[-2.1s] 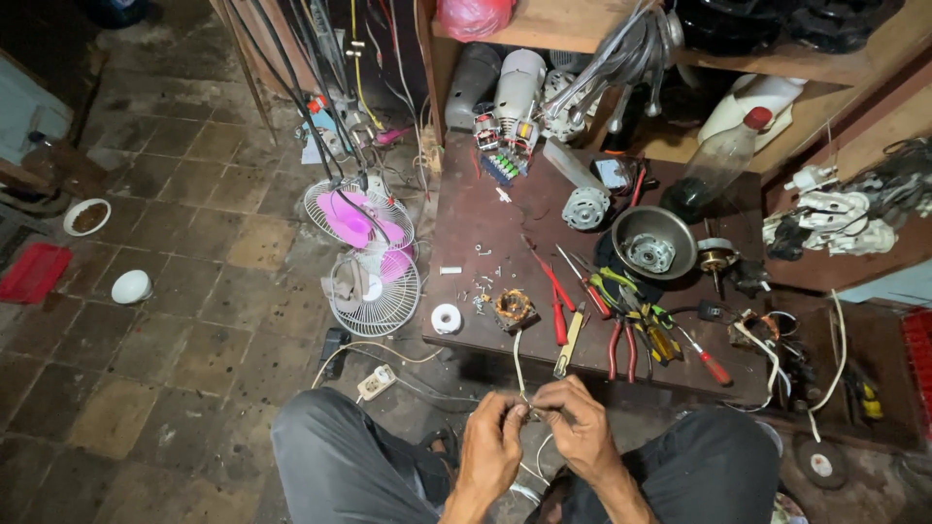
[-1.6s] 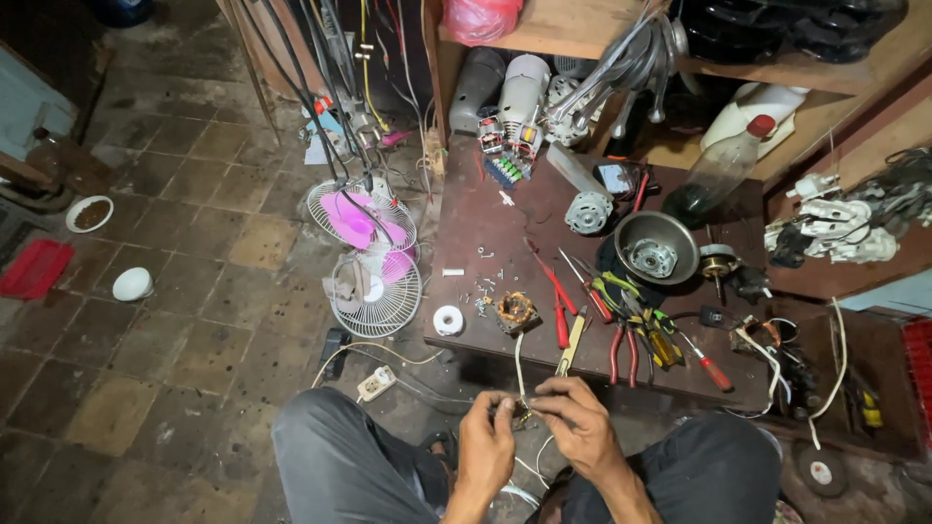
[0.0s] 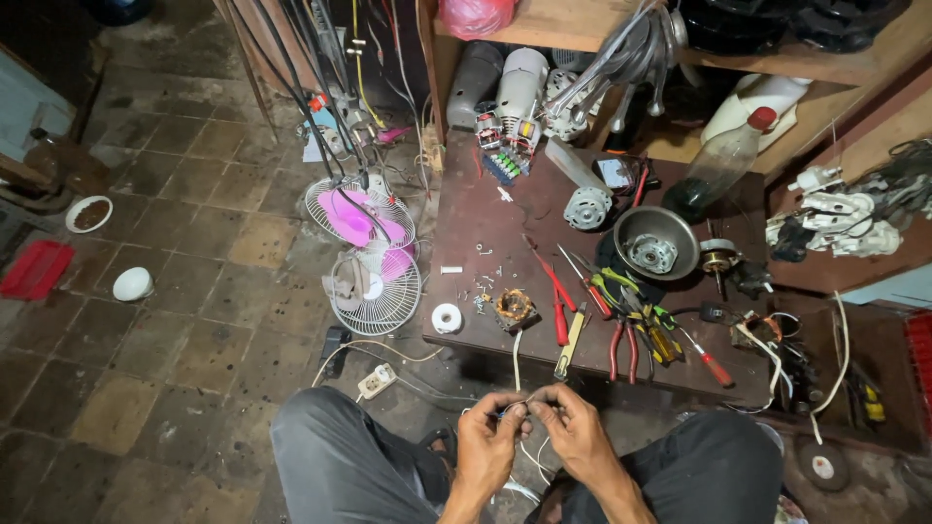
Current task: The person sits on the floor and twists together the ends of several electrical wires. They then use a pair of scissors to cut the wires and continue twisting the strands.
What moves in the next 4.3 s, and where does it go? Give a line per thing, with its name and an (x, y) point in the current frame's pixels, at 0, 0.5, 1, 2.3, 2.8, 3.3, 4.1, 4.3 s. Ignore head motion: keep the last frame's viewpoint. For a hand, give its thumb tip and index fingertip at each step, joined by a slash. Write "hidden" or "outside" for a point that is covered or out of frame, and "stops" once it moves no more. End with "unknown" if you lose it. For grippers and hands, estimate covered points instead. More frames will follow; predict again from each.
bundle of electrical wires: (523, 403) (522, 403) (517, 414) (514, 411) (513, 414) (512, 419) (516, 416) (516, 409)
left hand: (521, 405)/(529, 402) (524, 405)/(529, 399) (515, 420)/(524, 420) (511, 415)/(517, 412) (506, 413)/(513, 412) (506, 424)/(518, 420) (511, 423)/(522, 419) (514, 417)/(522, 417)
right hand: (534, 404)/(531, 403) (534, 411)/(536, 404) (529, 419)/(525, 421) (523, 417)/(523, 413) (523, 426)/(523, 397) (523, 421)/(524, 431) (533, 419)/(537, 429) (528, 412)/(530, 402)

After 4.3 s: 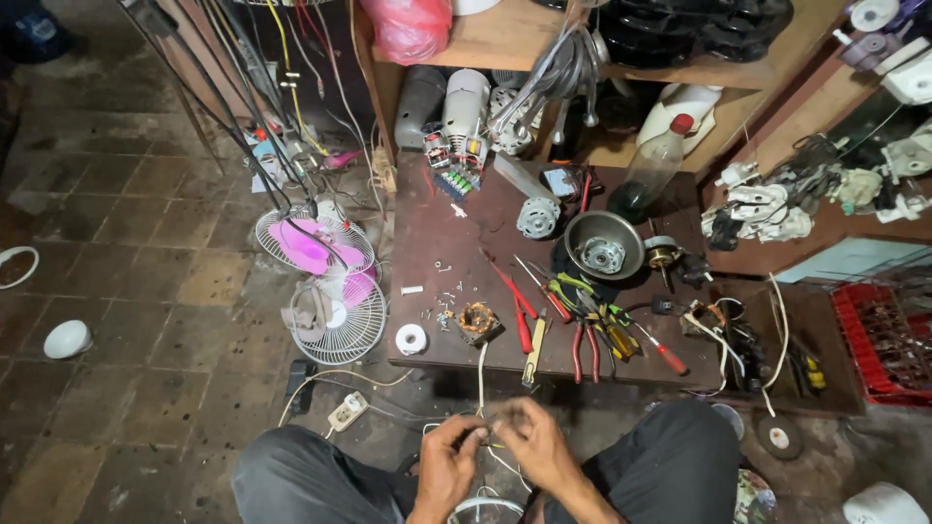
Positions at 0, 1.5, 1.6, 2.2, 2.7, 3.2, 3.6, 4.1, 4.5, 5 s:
thin black sleeve tubing: hidden hidden hidden hidden (634, 319) (570, 372) (512, 420) (512, 419) (514, 411) (507, 411)
left hand: (482, 431)/(489, 430) (489, 429)/(494, 428) (476, 418)/(480, 412) (459, 418)/(458, 407) (459, 419)/(456, 411) (470, 417)/(471, 409) (487, 419)/(491, 412) (489, 422)/(484, 406) (489, 420)/(491, 410) (493, 422)/(495, 411)
right hand: (496, 424)/(498, 414) (513, 419)/(511, 403) (586, 404)/(578, 366) (626, 347)/(624, 343) (641, 324)/(635, 313) (597, 337)/(586, 328) (504, 416)/(492, 406) (500, 419)/(493, 420) (508, 416)/(505, 402) (512, 411)/(501, 411)

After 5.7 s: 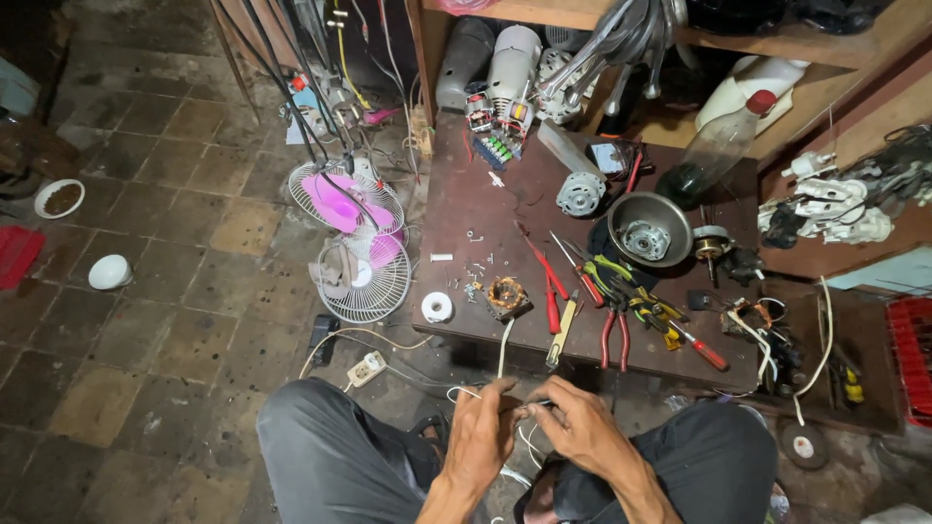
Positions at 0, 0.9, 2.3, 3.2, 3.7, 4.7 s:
bundle of electrical wires: (514, 408) (513, 404) (519, 401) (508, 389) stops
green-handled scissors: (636, 304) (636, 304) (636, 304) (630, 301) (637, 309) (654, 347)
thin black sleeve tubing: (537, 405) (526, 406) hidden (516, 345) (506, 344) (517, 346)
left hand: (510, 411)/(512, 382) (505, 414)/(505, 412) (522, 410)/(526, 395) (486, 370)/(501, 367) (488, 379)/(494, 372) (494, 378)/(503, 377)
right hand: (533, 407)/(530, 405) (532, 410)/(531, 400) (537, 401)/(538, 410) (638, 326)/(645, 319) (641, 321)/(640, 317) (683, 355)/(680, 359)

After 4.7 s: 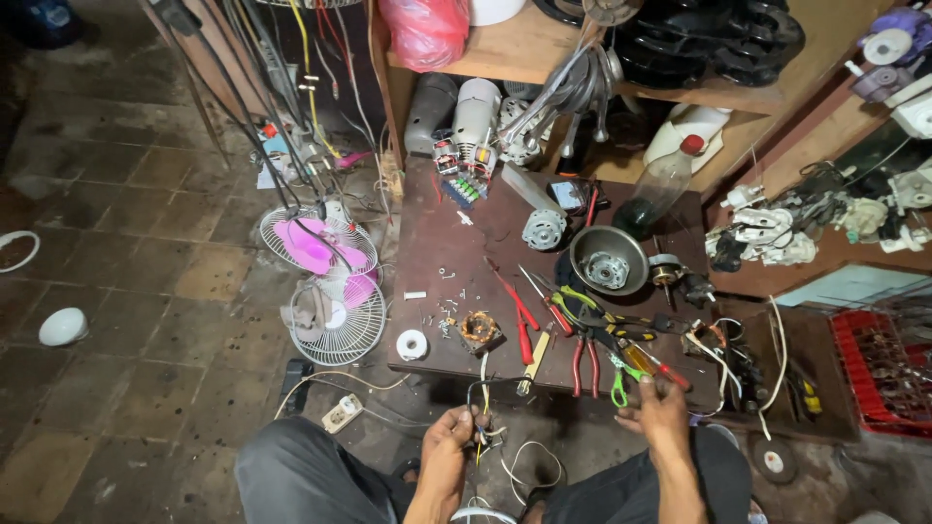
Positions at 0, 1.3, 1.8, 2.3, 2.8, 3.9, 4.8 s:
green-handled scissors: (620, 373) (505, 432) (520, 432) (537, 444) (530, 444) (560, 418) (605, 357)
thin black sleeve tubing: (491, 380) (505, 390) (507, 392) (504, 388) (504, 402) (491, 411) (495, 412)
left hand: (470, 413)/(479, 411) (493, 421)/(499, 418) (494, 421)/(502, 417) (487, 399)/(496, 392) (487, 409)/(500, 411) (481, 413)/(494, 402) (472, 417)/(482, 399)
right hand: (647, 378)/(646, 383) (514, 454)/(515, 433) (520, 451)/(517, 427) (542, 464)/(539, 444) (542, 455)/(523, 438) (566, 443)/(545, 415) (497, 419)/(495, 413)

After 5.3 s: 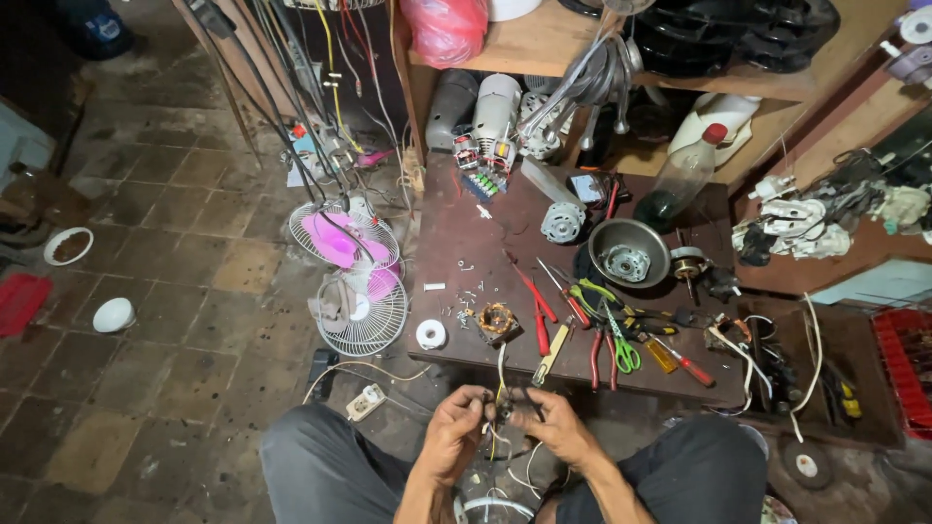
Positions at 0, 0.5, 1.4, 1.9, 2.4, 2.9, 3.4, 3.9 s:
thin black sleeve tubing: (530, 406) (541, 397) (548, 386) (537, 400) (545, 408) (557, 384) (581, 399) (540, 450)
left hand: (483, 403)/(490, 398) (455, 406)/(441, 385) (470, 420)/(484, 413) (498, 420)/(487, 404) (493, 409)/(481, 395) (473, 447)/(486, 415) (458, 429)/(495, 442) (474, 430)/(493, 425)
right hand: (507, 417)/(499, 397) (514, 407)/(514, 400) (531, 390)/(522, 387) (516, 402)/(511, 391) (528, 406)/(525, 403) (532, 387)/(531, 388) (546, 407)/(547, 400) (513, 464)/(505, 457)

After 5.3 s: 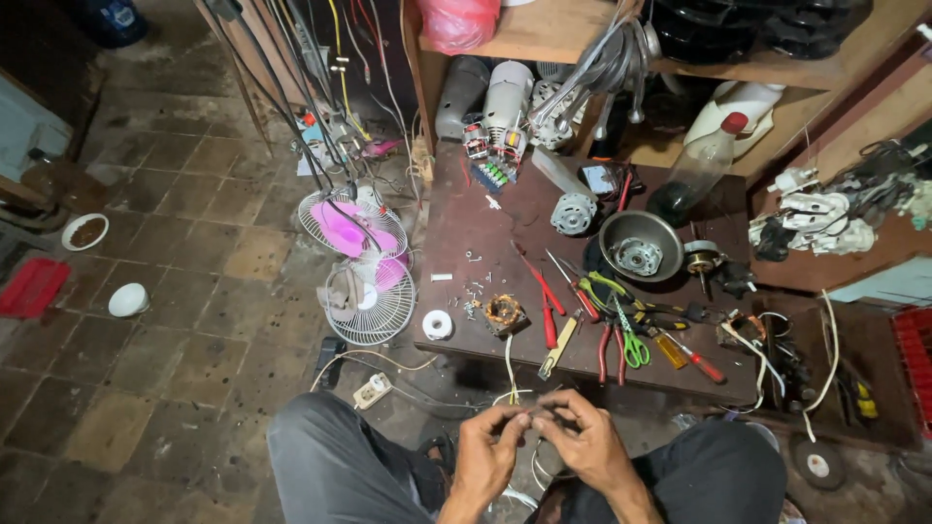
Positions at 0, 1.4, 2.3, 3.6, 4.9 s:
bundle of electrical wires: (523, 409) (525, 418) (510, 423) stops
thin black sleeve tubing: (561, 421) (554, 423) (527, 435) hidden hidden
left hand: (526, 416)/(533, 417) (524, 424)/(527, 428) (508, 433)/(513, 437) (501, 422)/(508, 426) (503, 423)/(514, 423)
right hand: (537, 421)/(536, 407) (536, 421)/(535, 420) (528, 439)/(518, 428) (517, 438)/(519, 408) (535, 431)/(524, 415)

